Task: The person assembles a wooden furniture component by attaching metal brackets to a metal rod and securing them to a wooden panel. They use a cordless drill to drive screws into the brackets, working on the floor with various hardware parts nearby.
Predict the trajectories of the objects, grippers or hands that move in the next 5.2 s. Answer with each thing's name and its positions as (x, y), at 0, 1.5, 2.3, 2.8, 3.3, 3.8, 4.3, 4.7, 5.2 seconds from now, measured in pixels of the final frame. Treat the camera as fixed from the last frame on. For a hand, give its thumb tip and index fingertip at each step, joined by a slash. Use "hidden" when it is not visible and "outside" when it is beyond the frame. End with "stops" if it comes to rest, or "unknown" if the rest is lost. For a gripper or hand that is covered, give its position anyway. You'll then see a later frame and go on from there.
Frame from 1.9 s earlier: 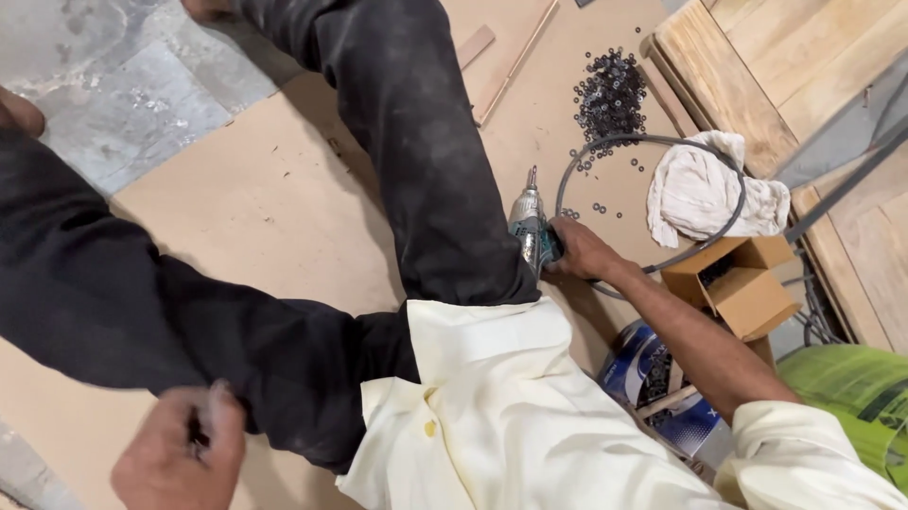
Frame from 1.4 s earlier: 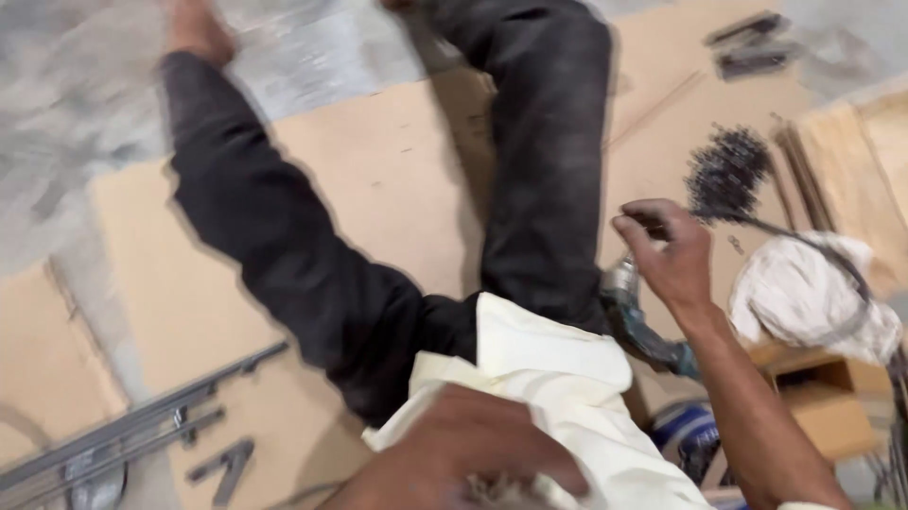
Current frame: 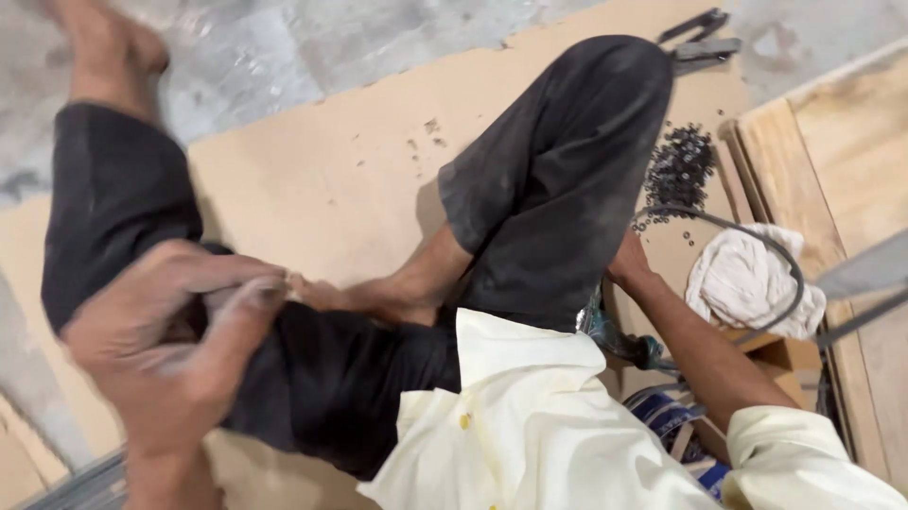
light wooden panel: (844, 163) (844, 163) (799, 183) (802, 174) (799, 142) (712, 139) (616, 114) (556, 100) (339, 12)
left hand: (265, 283)/(259, 273) (359, 207)/(363, 192) (502, 194)/(504, 175) (464, 179)/(463, 161) (572, 181)/(576, 167) (625, 213)/(600, 198) (484, 110)/(457, 89) (329, 66)/(331, 62) (324, 118)/(296, 112)
right hand: (604, 244)/(607, 228) (715, 190)/(729, 175) (807, 262)/(811, 272) (795, 258)/(784, 285) (792, 217)/(775, 227) (638, 252)/(613, 244) (770, 227)/(714, 219) (697, 183)/(680, 178) (398, 155)/(396, 164)

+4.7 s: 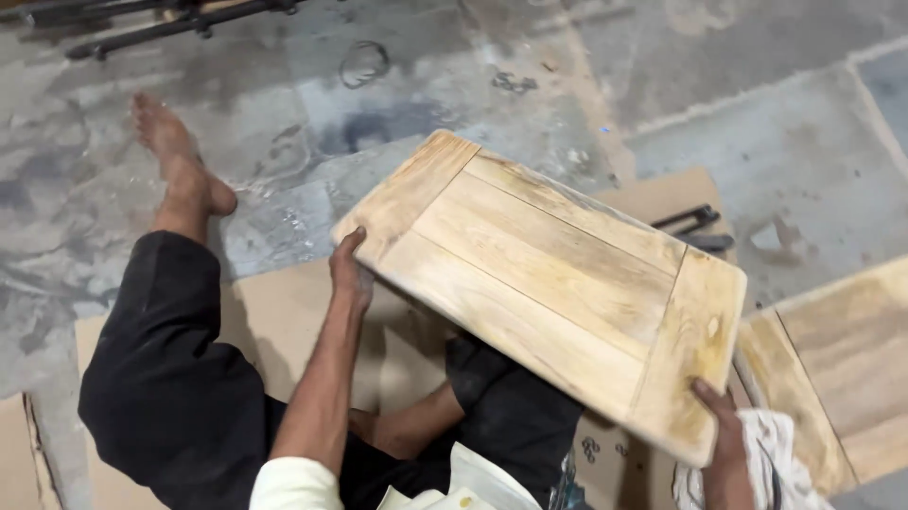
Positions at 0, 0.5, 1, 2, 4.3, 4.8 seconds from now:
light wooden panel: (546, 283) (371, 189) (358, 216) (350, 230) (380, 179) (380, 179)
long dark metal rod: hidden hidden hidden hidden (393, 331) (369, 332)
left hand: (365, 232)/(372, 225) (356, 264)/(340, 254) (358, 333)/(313, 287) (371, 345)/(348, 320) unknown
right hand: (691, 383)/(680, 372) (405, 303)/(407, 307) (461, 291)/(473, 253) (451, 289)/(464, 248) (577, 248)/(584, 236) (751, 258)/(748, 228)

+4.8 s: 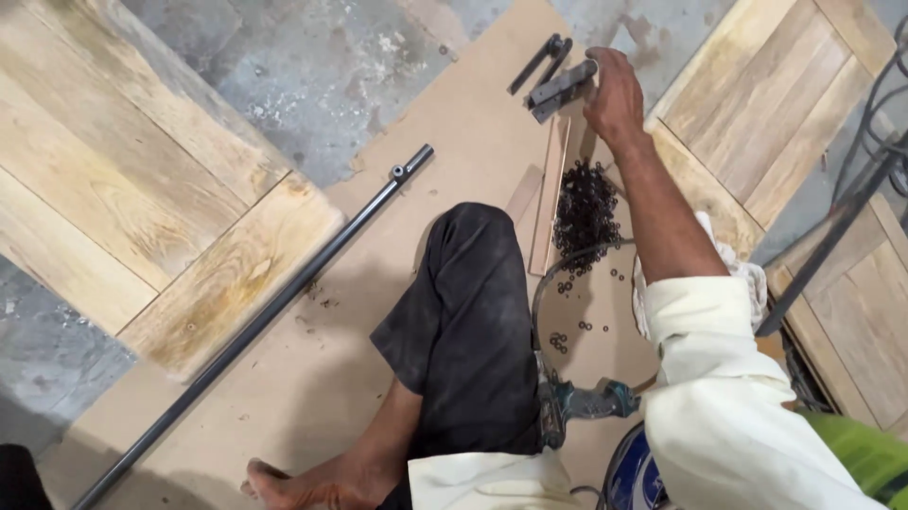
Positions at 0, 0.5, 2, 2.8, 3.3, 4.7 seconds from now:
two-armed metal bracket: (562, 88) (564, 78) (324, 312) (329, 298) (330, 290) (306, 318)
right hand: (599, 88)/(590, 55) (588, 106)/(591, 103) (342, 304)/(348, 295) (355, 324)/(352, 293) (352, 309)/(361, 290) (371, 280)/(376, 259)

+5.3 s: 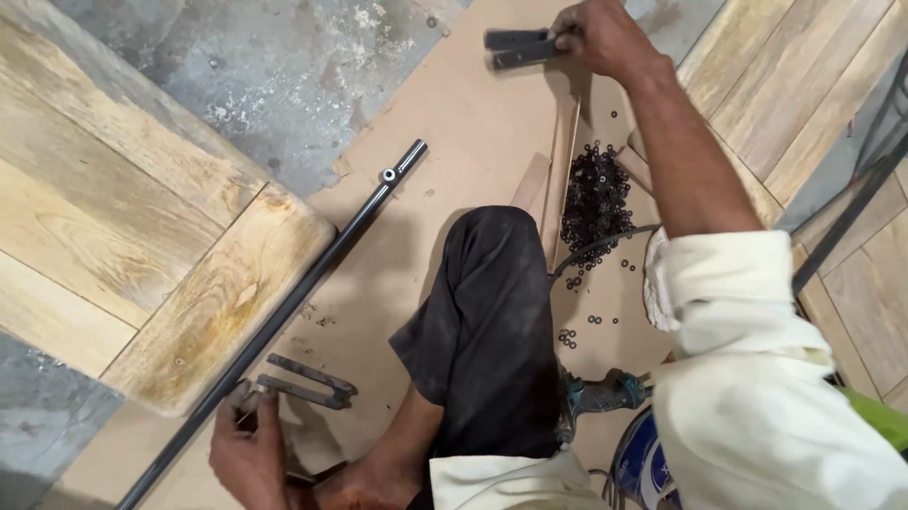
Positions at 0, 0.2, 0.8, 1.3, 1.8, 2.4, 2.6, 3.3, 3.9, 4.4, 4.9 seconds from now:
two-armed metal bracket: (308, 382) (307, 384) (316, 392) (288, 389) (291, 385) (293, 390) (285, 395) (279, 384) (278, 390) (285, 387) (286, 371)
two-armed metal bracket: (522, 48) (523, 66) (488, 105) (474, 91) (471, 110) (484, 101) (468, 107) stops
left hand: (268, 394)/(248, 393) (306, 374)/(266, 390) (322, 367)/(278, 385) (299, 367)/(266, 371) (277, 372)/(266, 358) (282, 381)/(284, 376) (275, 386)/(276, 382) (250, 401)/(266, 395) (241, 417)/(245, 399) (193, 444)/(187, 431) (160, 412)/(108, 424)
right hand: (559, 43)/(554, 38) (549, 77)/(546, 77) (514, 117)/(508, 119) (477, 129)/(489, 121) (500, 115)/(487, 125) (496, 113)/(512, 116) (492, 120)/(494, 110) (307, 392)/(284, 372) (287, 457)/(254, 414) (288, 457)/(258, 402) (298, 345)/(289, 304)

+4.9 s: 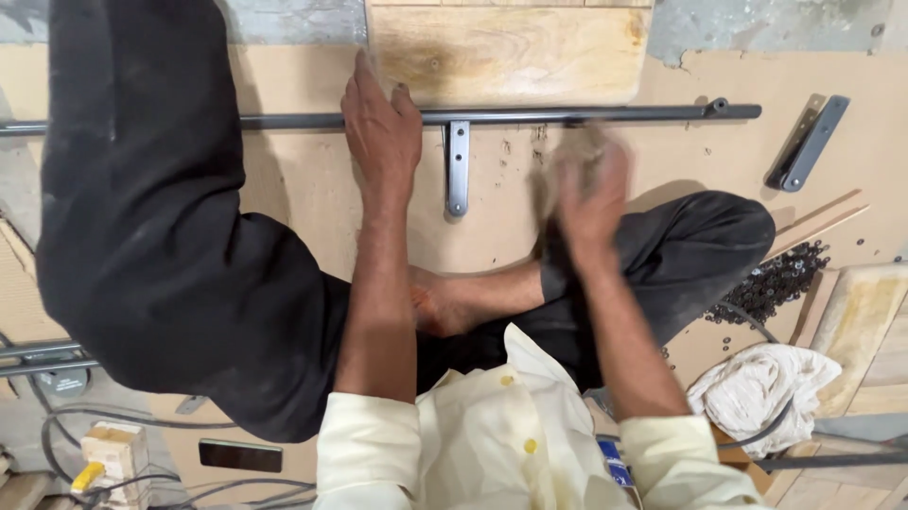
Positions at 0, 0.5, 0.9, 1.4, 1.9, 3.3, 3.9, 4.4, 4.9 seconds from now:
light wooden panel: (508, 50) (509, 34) (510, 34) (515, 44) (509, 49) outside (507, 33) (506, 16) (505, 29)
two-armed metal bracket: (457, 167) (457, 167) (457, 167) (464, 147) (459, 148) (459, 81) stops
two-armed metal bracket: (809, 143) (809, 143) (809, 143) (809, 143) (809, 143) (809, 140) (734, 159) (573, 155) (588, 96)
left hand: (400, 90)/(363, 55) (430, 53)/(370, 35) (411, 37)/(397, 58) (406, 44)/(398, 57) (405, 47)/(397, 59) (412, 60)/(390, 76) (408, 36)/(386, 49) (428, 43)/(396, 54) (424, 45)/(404, 56)
right hand: (550, 156)/(583, 122) (583, 112)/(652, 46) (539, 135)/(588, 98) (448, 173)/(473, 152) (446, 168)/(471, 156) (783, 161)/(827, 158) (734, 197)/(756, 176) (572, 182)/(601, 181) (580, 114)/(604, 130)

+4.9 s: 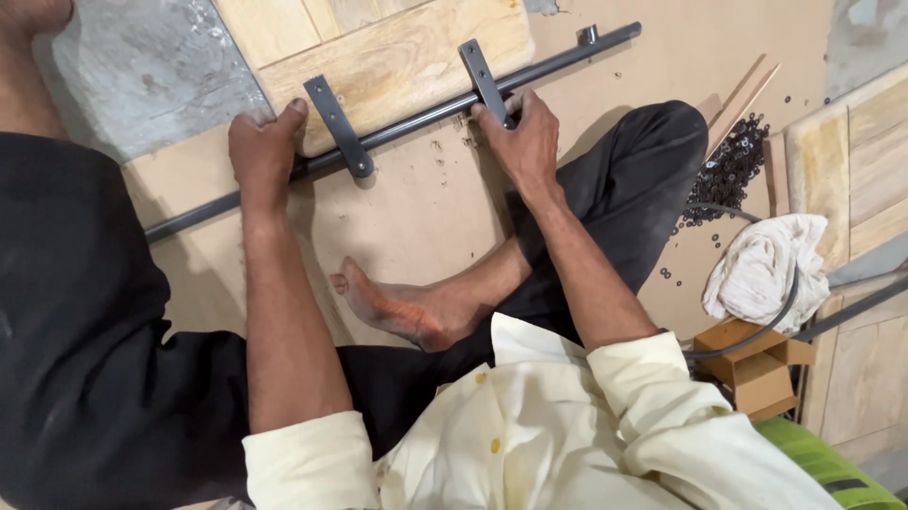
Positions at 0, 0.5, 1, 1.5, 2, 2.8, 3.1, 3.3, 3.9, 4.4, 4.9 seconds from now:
two-armed metal bracket: (338, 126) (338, 126) (328, 128) (321, 126) (320, 138) (319, 145) (313, 147) (308, 124) stops
two-armed metal bracket: (485, 84) (477, 62) (471, 73) (471, 64) (466, 75) (475, 87) (463, 66) stops
short flat wooden strip: hidden hidden (705, 133) (705, 133) (705, 133) (705, 133) (705, 133) (705, 133) (754, 25) (380, 130) (365, 144)
left hand: (302, 102)/(291, 116) (299, 105)/(294, 118) (384, 187)/(290, 117) (375, 183)/(298, 114) (378, 179)/(298, 121) (382, 191)/(316, 119) (383, 207)/(313, 130) (386, 202)/(326, 140) (354, 203)/(298, 159) (299, 172)/(268, 136) (353, 169)/(342, 147)
right hand: (479, 108)/(508, 114) (481, 118)/(501, 78) (480, 134)/(493, 33) (485, 130)/(490, 48) (477, 141)/(462, 76) (528, 146)/(536, 76) (761, 183)/(773, 165) (737, 182)/(740, 163) (730, 60)/(735, 48) (402, 132)/(387, 127) (403, 148)/(379, 137)

